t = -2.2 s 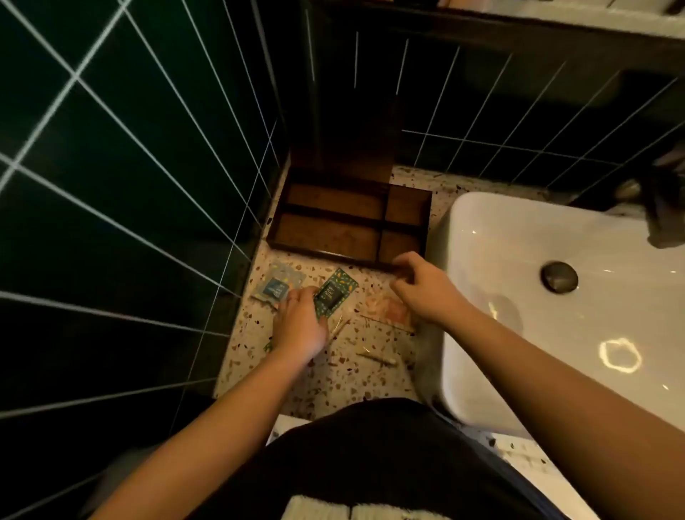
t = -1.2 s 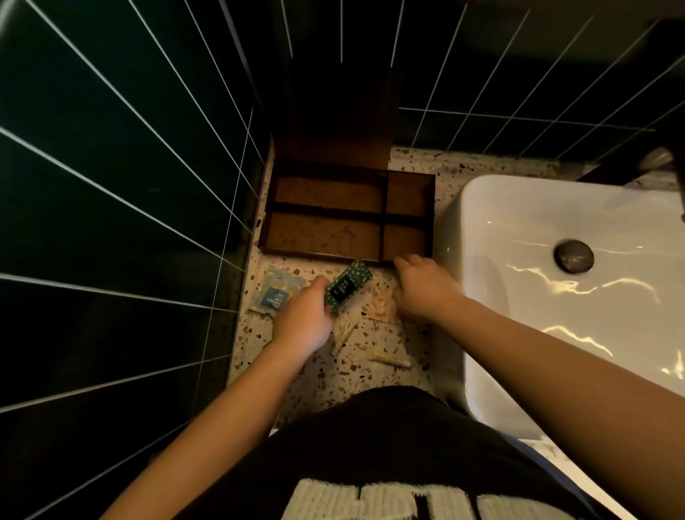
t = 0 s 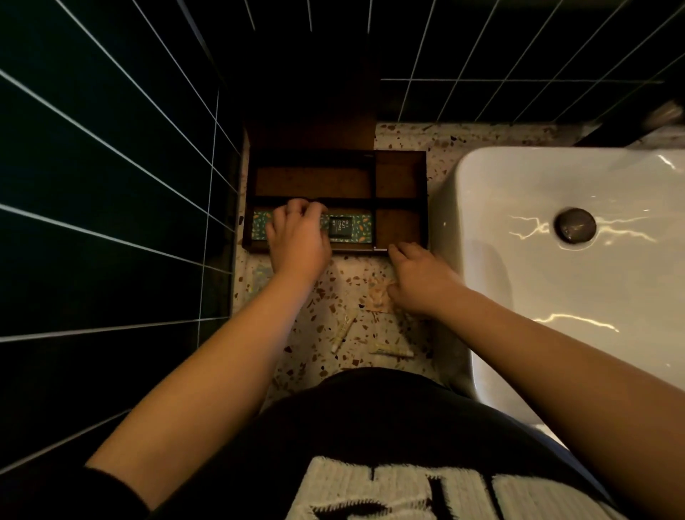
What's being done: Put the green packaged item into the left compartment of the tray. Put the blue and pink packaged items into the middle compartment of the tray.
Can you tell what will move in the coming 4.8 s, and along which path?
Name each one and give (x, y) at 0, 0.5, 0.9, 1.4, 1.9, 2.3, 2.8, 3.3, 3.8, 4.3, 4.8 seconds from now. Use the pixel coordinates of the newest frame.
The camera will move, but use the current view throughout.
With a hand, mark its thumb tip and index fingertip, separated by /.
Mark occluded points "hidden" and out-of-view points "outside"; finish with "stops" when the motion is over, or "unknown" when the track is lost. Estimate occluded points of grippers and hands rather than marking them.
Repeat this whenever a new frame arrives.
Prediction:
blue square sachet: (260, 279) (260, 279) (260, 279) (277, 291) (282, 294) (277, 247) (279, 209) (279, 217) (273, 215) (271, 215) (273, 224)
pink patterned sachet: (379, 297) (379, 297) (379, 297) (378, 294) (381, 297) (351, 241) (323, 214) (314, 232) (322, 232) stops
left hand: (321, 233)/(321, 210) (331, 236)/(328, 228) (303, 254)/(298, 240) (281, 294)/(262, 265) (288, 289)/(272, 265) (282, 242)/(260, 215) (273, 207)/(262, 175) (282, 237)/(276, 211) (292, 236)/(291, 216) (286, 235)/(281, 213) (308, 250)/(308, 240)
right hand: (386, 284)/(390, 239) (387, 285)/(391, 240) (382, 289)/(373, 254) (397, 320)/(379, 276) (393, 300)/(387, 289) (366, 240)/(360, 236) (335, 210)/(322, 195) (331, 228)/(317, 211) (340, 264)/(326, 231) (329, 267)/(314, 234) (362, 271)/(351, 253)

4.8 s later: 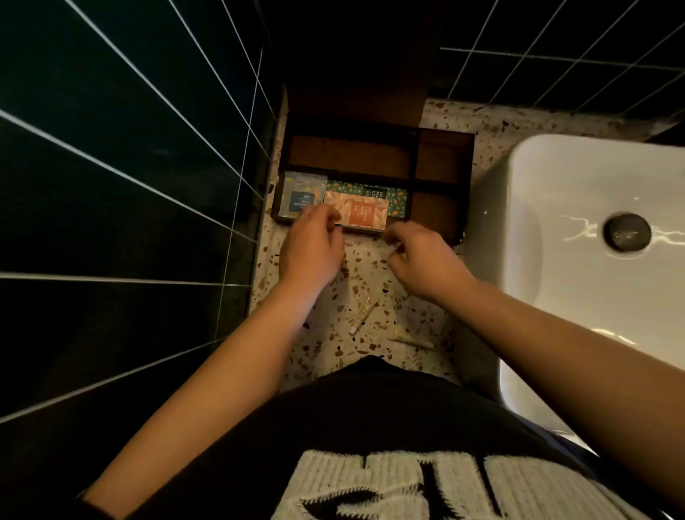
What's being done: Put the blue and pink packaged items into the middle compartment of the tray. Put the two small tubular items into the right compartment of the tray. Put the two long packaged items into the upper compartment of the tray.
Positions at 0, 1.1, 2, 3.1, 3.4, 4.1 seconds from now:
small cream tube: (364, 317) (364, 295) (388, 203) (394, 205) stops
small cream tube: (412, 341) (406, 310) (404, 195) (404, 206) stops
left hand: (338, 225)/(339, 216) (374, 296)/(361, 294) (387, 187)/(388, 185) (421, 221)/(425, 219) (536, 278)/(538, 276) outside
right hand: (392, 254)/(382, 234) (403, 320)/(401, 298) (413, 170)/(410, 171) (476, 222)/(467, 210) (640, 299)/(630, 286) outside

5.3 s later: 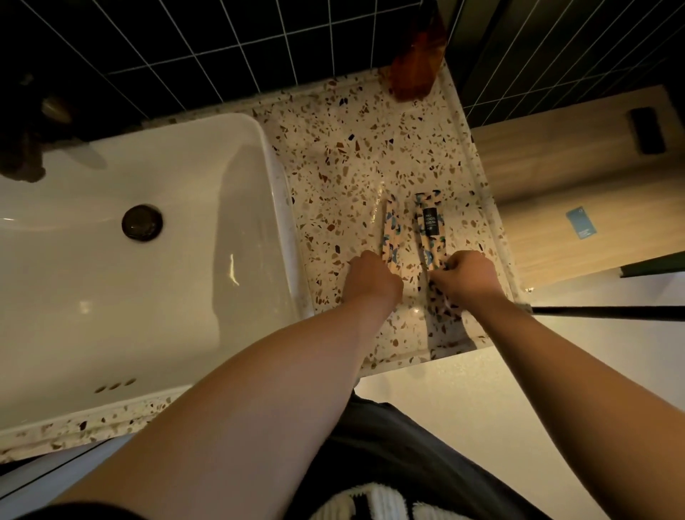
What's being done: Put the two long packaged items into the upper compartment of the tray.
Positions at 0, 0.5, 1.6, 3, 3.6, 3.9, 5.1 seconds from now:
long patterned packet with blue label: (391, 247) (341, 240) outside outside outside outside outside
long patterned packet with black label: (433, 255) (414, 256) outside outside outside outside outside
left hand: (387, 276)/(375, 266) (340, 260)/(329, 253) outside outside outside outside outside
right hand: (431, 274)/(442, 281) (410, 275)/(419, 284) outside outside outside outside outside

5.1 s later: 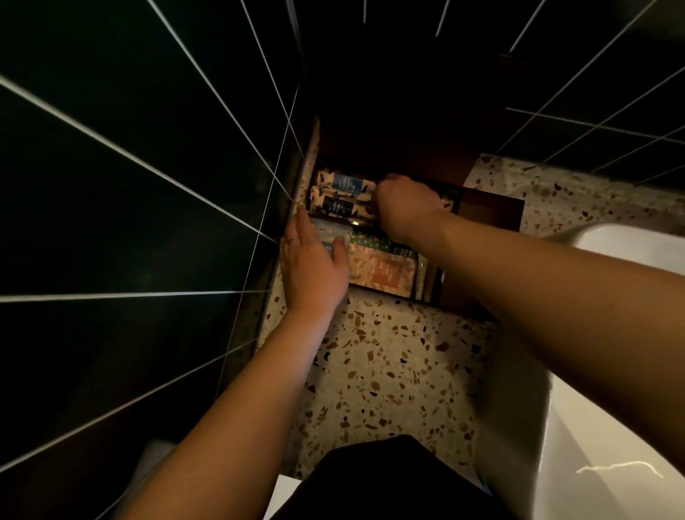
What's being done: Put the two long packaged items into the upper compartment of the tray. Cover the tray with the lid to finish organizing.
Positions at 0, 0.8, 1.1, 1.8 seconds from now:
long patterned packet with black label: (366, 210) (388, 215) (388, 215) hidden
dark brown tray lid: (407, 113) (407, 113) (407, 119) (381, 228)
left hand: (339, 236)/(299, 204) (362, 189)/(322, 148) (362, 158)/(324, 115) (289, 206)/(305, 203)
right hand: (386, 211)/(385, 198) (462, 180)/(478, 150) (461, 170)/(480, 136) (463, 249)/(462, 230)

